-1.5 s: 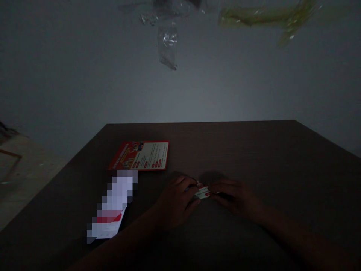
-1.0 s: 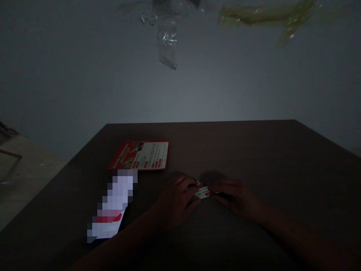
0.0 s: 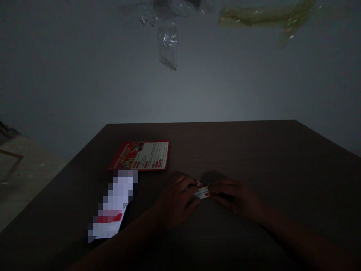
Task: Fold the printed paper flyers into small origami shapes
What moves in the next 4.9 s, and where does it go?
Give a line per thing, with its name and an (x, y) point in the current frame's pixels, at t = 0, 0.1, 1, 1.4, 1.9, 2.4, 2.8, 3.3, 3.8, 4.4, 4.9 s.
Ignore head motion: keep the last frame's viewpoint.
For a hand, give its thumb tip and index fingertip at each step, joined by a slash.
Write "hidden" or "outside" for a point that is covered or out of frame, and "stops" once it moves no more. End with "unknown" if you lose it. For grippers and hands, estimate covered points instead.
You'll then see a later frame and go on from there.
left hand: (199, 201)/(204, 190) (198, 201)/(204, 190) (198, 201)/(204, 191) (198, 199)/(203, 192) (197, 199)/(203, 191) (197, 201)/(204, 191) (198, 204)/(203, 191) (199, 201)/(204, 190) (197, 194)/(201, 189) (196, 193)/(200, 188) (196, 198)/(201, 188)

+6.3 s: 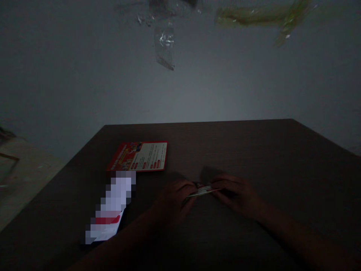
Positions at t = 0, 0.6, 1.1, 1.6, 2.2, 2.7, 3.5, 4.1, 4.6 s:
folded red and white paper flyer: (203, 190) (203, 191) (203, 190) (204, 190) (203, 183) (203, 182) (202, 184) (200, 184) (201, 188)
left hand: (194, 198)/(200, 191) (194, 199)/(200, 192) (192, 198)/(201, 190) (190, 197)/(204, 185) (187, 186)/(188, 183) (185, 184)/(185, 173) (184, 189)/(191, 188) (194, 188)/(189, 170) (197, 194)/(191, 169)

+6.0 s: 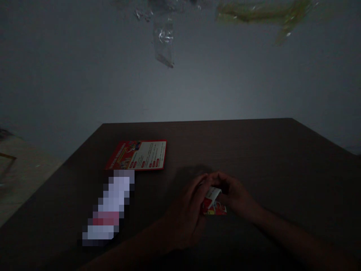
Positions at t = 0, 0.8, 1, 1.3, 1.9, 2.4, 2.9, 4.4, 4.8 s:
folded red and white paper flyer: (211, 200) (208, 198) (208, 201) (208, 201) (207, 197) (209, 195) (205, 199) (204, 213) (202, 210)
left hand: (199, 215)/(214, 181) (201, 212)/(212, 181) (217, 226)/(216, 182) (208, 216)/(215, 181) (201, 209)/(212, 183) (204, 200)/(205, 194) (205, 199)/(204, 202) (207, 199)/(208, 204) (212, 204)/(209, 214)
right hand: (208, 196)/(209, 185) (210, 197)/(209, 182) (211, 201)/(209, 183) (212, 199)/(209, 182) (214, 196)/(210, 182) (214, 194)/(213, 192) (214, 201)/(214, 201) (219, 199)/(214, 193) (214, 198)/(214, 202)

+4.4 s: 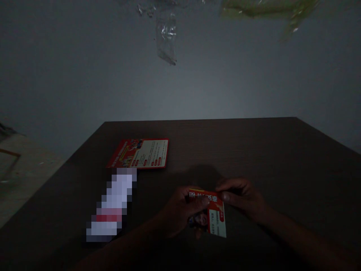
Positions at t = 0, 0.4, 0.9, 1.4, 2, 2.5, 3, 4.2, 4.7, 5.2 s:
folded red and white paper flyer: (207, 212) (204, 210) (206, 216) (210, 225) (221, 217) (219, 212) (211, 215) (211, 197) (211, 199) (197, 185)
left hand: (210, 199)/(211, 203) (215, 204)/(211, 213) (218, 211)/(209, 222) (214, 210)/(213, 210) (205, 196)/(203, 201) (200, 186)/(200, 192) (214, 199)/(213, 210) (190, 179)/(189, 197) (207, 202)/(214, 197) (201, 187)/(201, 186)
right hand: (222, 198)/(216, 193) (216, 197)/(217, 202) (215, 206)/(225, 219) (215, 212)/(229, 226) (224, 199)/(234, 211) (225, 195)/(234, 208) (217, 199)/(225, 212) (224, 184)/(231, 199) (218, 183)/(225, 195) (222, 181)/(218, 187)

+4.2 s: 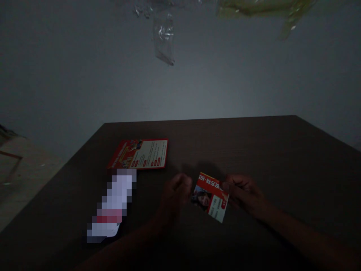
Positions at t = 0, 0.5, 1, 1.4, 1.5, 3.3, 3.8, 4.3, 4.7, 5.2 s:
folded red and white paper flyer: (210, 196) (210, 199) (196, 184) (201, 193) (201, 192) (204, 195) (204, 203) (206, 188) (201, 185) (205, 190)
left hand: (189, 178)/(188, 196) (207, 201)/(213, 196) (200, 187)/(201, 185) (206, 192)/(208, 193) (208, 195)/(207, 193) (204, 194)/(206, 190) (198, 183)/(193, 205) (205, 194)/(199, 190) (199, 182)/(196, 176) (202, 193)/(196, 173)
right hand: (223, 183)/(230, 198) (217, 182)/(225, 194) (221, 180)/(217, 186) (213, 193)/(210, 194) (216, 194)/(210, 194) (220, 195)/(212, 196) (214, 196)/(208, 195) (218, 182)/(213, 186) (206, 198)/(207, 205) (215, 182)/(214, 176)

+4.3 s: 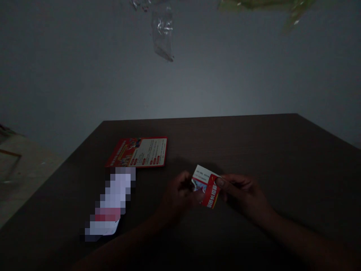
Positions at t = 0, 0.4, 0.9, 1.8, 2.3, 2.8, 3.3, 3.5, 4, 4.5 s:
folded red and white paper flyer: (205, 187) (201, 183) (205, 189) (204, 194) (202, 192) (203, 192) (202, 191) (202, 191) (203, 192) (205, 199)
left hand: (205, 193)/(199, 189) (198, 181)/(196, 174) (201, 191)/(195, 172) (208, 210)/(211, 205) (208, 209)/(209, 206) (199, 202)/(198, 199) (194, 197)/(194, 197) (192, 195)/(191, 196) (193, 187)/(190, 190) (194, 191)/(192, 194)
right hand: (218, 181)/(213, 185) (205, 197)/(207, 204) (215, 181)/(214, 174) (214, 186)/(212, 188) (212, 203)/(205, 196) (214, 202)/(208, 197) (212, 197)/(208, 196) (212, 194)/(209, 194) (213, 185)/(212, 188) (212, 188)/(211, 191)

